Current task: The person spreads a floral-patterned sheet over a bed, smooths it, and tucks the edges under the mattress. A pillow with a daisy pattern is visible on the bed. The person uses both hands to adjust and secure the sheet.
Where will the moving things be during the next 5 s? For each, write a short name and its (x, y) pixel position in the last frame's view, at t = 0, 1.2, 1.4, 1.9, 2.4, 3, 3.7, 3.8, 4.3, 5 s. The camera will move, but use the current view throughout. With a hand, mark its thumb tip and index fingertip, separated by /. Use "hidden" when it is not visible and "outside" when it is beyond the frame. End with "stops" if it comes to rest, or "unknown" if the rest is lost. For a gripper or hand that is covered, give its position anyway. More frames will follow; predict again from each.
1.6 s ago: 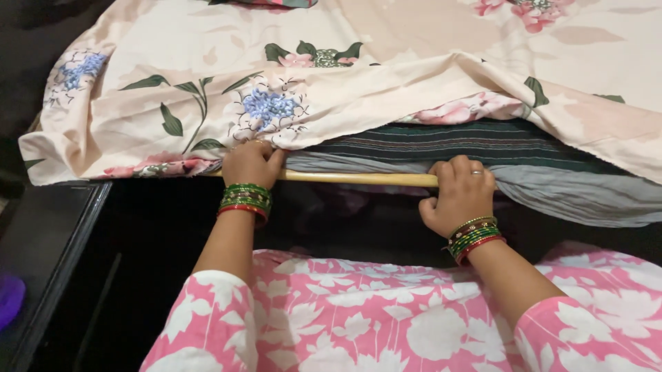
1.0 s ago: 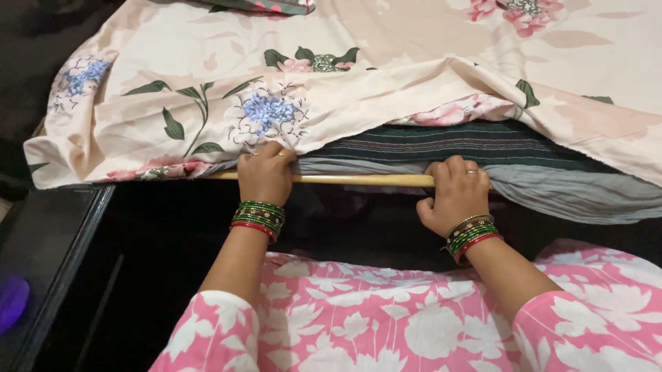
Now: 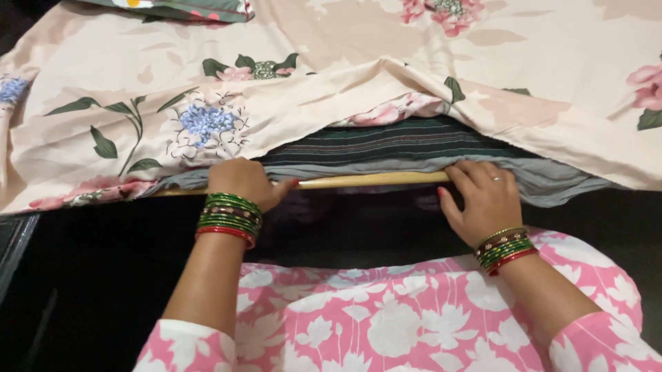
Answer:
grey cloth: (372, 166) (378, 175) (376, 171) (383, 163) (390, 152) (398, 156) (400, 157) (403, 156) (382, 154) (381, 158)
left hand: (289, 184)/(254, 184) (308, 176)/(288, 173) (304, 171)/(290, 170) (308, 169)/(286, 168) (311, 153)/(290, 154) (316, 160)/(291, 158) (316, 160)/(293, 158) (316, 161)/(295, 154) (495, 182)/(515, 152) (514, 170)/(518, 157)
right hand: (442, 191)/(447, 170) (431, 197)/(460, 176) (436, 195)/(461, 176) (485, 216)/(504, 196) (516, 155)/(536, 158) (522, 188)/(542, 163) (567, 155)/(586, 151) (567, 154)/(582, 152) (534, 164)/(556, 147) (549, 164)/(562, 151)

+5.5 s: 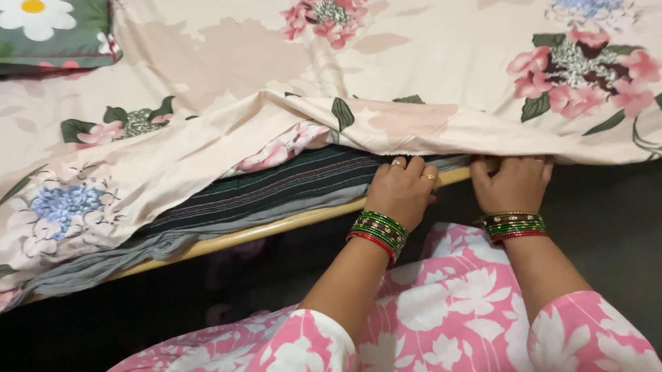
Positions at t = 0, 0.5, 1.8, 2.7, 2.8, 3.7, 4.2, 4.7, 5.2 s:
cream floral bedsheet: (236, 66) (236, 66) (236, 66) (236, 66) (236, 66) (236, 91) (243, 103) (237, 110) (248, 108)
grey cloth: (295, 206) (294, 211) (290, 219) (286, 214) (285, 213) (300, 214) (300, 214) hidden hidden
left hand: (434, 198)/(428, 174) (436, 208)/(426, 176) (430, 209)/(421, 179) (431, 208)/(421, 181) (431, 209)/(422, 180) (384, 244)/(398, 207) (196, 265)/(167, 247) (113, 272)/(117, 272) (128, 311)/(127, 321)
right hand: (482, 162)/(500, 147) (532, 179)/(545, 169) (547, 138)/(557, 128) (597, 145)/(601, 160) (593, 150)/(597, 154) (490, 162)/(501, 141) (473, 154)/(463, 137) (478, 214)/(499, 236) (463, 241)/(469, 260)

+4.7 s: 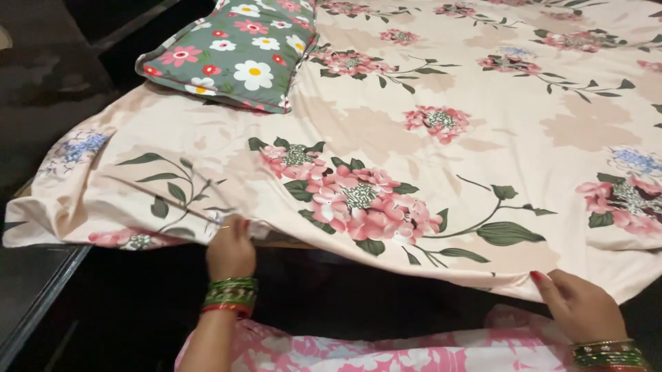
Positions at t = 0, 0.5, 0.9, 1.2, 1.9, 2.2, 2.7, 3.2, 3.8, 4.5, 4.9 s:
cream floral bedsheet: (372, 139) (376, 141) (380, 132) (381, 131) (388, 139) (389, 140) (390, 135) (390, 144) (396, 143) (399, 145) (386, 137)
left hand: (242, 224)/(242, 226) (234, 259)/(226, 269) (266, 269)/(256, 268) (278, 261)/(266, 267) (222, 246)/(225, 238) (157, 238)/(177, 220) (151, 265)/(136, 270) (96, 198)/(49, 198) (9, 196)/outside (121, 194)/(92, 181) (298, 224)/(280, 203)
right hand: (540, 276)/(557, 304) (522, 296)/(522, 321) (470, 296)/(474, 293) (430, 278)/(429, 279) (427, 296)/(409, 288) (428, 292)/(407, 282) (375, 303)/(384, 325) (316, 219)/(324, 186) (314, 221)/(321, 186) (317, 224)/(323, 190) (319, 258)/(324, 210)

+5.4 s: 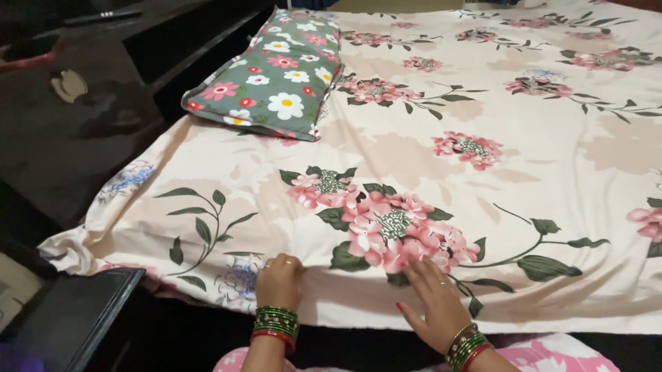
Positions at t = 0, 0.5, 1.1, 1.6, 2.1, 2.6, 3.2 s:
left hand: (303, 272)/(300, 270) (285, 280)/(290, 280) (364, 279)/(359, 262) (384, 281)/(362, 266) (380, 286)/(362, 263) (373, 271)/(360, 259) (333, 250)/(325, 223)
right hand: (396, 305)/(399, 266) (412, 301)/(409, 274) (403, 294)/(409, 268) (393, 285)/(412, 265) (401, 279)/(405, 267) (395, 283)/(404, 262) (394, 257)/(394, 211)

